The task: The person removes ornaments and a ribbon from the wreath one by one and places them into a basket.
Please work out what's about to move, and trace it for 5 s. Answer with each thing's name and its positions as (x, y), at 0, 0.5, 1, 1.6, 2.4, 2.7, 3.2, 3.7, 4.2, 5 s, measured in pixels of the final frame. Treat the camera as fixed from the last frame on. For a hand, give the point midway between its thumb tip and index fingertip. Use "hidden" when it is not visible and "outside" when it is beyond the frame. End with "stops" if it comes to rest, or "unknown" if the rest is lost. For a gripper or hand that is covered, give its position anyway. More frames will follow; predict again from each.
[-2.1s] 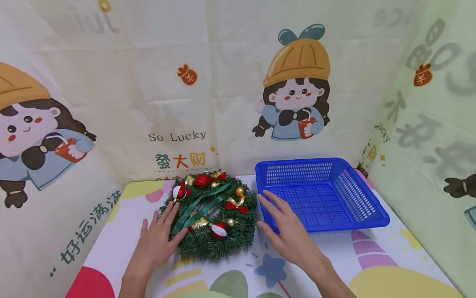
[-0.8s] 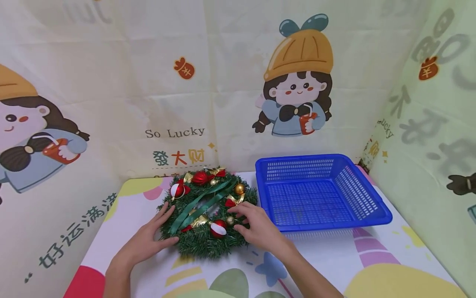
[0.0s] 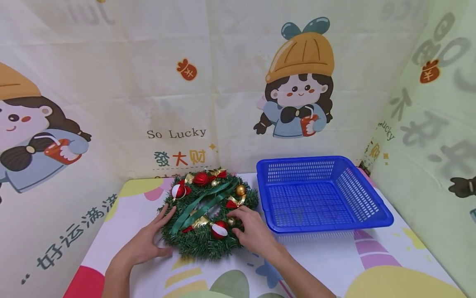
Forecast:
small pale gold ball ornament: (231, 222) (232, 222) (232, 222) (232, 220) (235, 217) (244, 211) (260, 204) (278, 202) (280, 212) (279, 215)
right hand: (229, 225) (230, 225) (230, 225) (231, 224) (235, 220) (244, 214) (260, 208) (278, 205) (281, 216) (284, 218)

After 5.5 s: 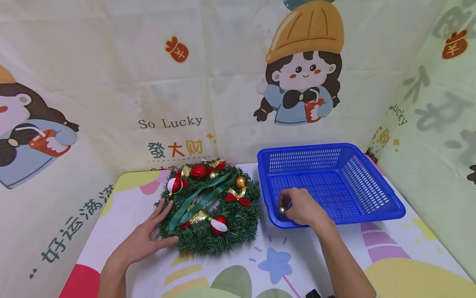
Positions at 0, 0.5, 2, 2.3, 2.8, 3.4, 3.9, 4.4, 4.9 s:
right hand: (286, 213) (285, 215) (280, 191) (271, 187) (252, 198) (235, 214) (222, 225) (216, 229) (215, 231)

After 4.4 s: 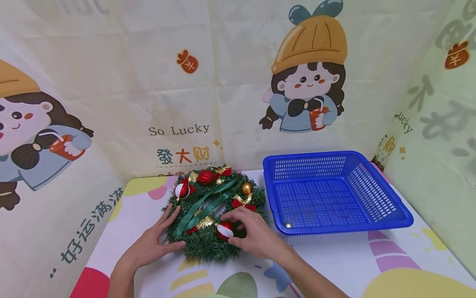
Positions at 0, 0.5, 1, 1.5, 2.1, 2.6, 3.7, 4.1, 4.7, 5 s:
red and white ball ornament: (225, 231) (225, 231) (225, 231) (226, 230) (230, 229) (234, 222) (259, 200) (273, 192) (283, 194) (286, 199)
right hand: (223, 233) (221, 236) (221, 236) (222, 235) (226, 232) (230, 227) (257, 204) (273, 197) (283, 197) (285, 203)

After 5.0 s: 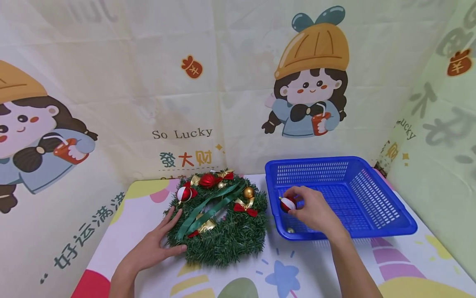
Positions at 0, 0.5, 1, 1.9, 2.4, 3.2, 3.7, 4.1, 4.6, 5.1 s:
red and white ball ornament: (288, 204) (289, 209) (287, 215) stops
right hand: (287, 208) (288, 213) (286, 217) (287, 221) (287, 219) (286, 212) (284, 199) (280, 190) (267, 191) (252, 192)

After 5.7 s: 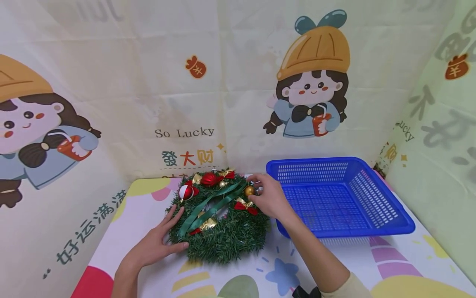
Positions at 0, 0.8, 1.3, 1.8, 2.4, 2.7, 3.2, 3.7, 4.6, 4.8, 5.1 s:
larger deep gold ball ornament: (249, 191) (249, 191) (249, 191) (250, 189) (252, 187) (252, 188) (257, 192) (266, 195) (288, 194) (292, 193) (294, 197)
right hand: (247, 191) (247, 190) (248, 190) (249, 188) (249, 189) (249, 189) (254, 195) (263, 198) (288, 196) (291, 195) (294, 199)

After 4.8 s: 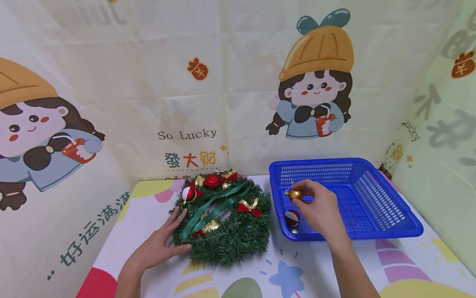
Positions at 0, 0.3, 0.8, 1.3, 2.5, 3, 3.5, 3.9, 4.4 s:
larger deep gold ball ornament: (295, 195) (297, 198) (297, 213) (296, 223) (295, 226) stops
right hand: (294, 197) (297, 201) (296, 216) (296, 227) (295, 230) (293, 229) (292, 214) (288, 196) (277, 191)

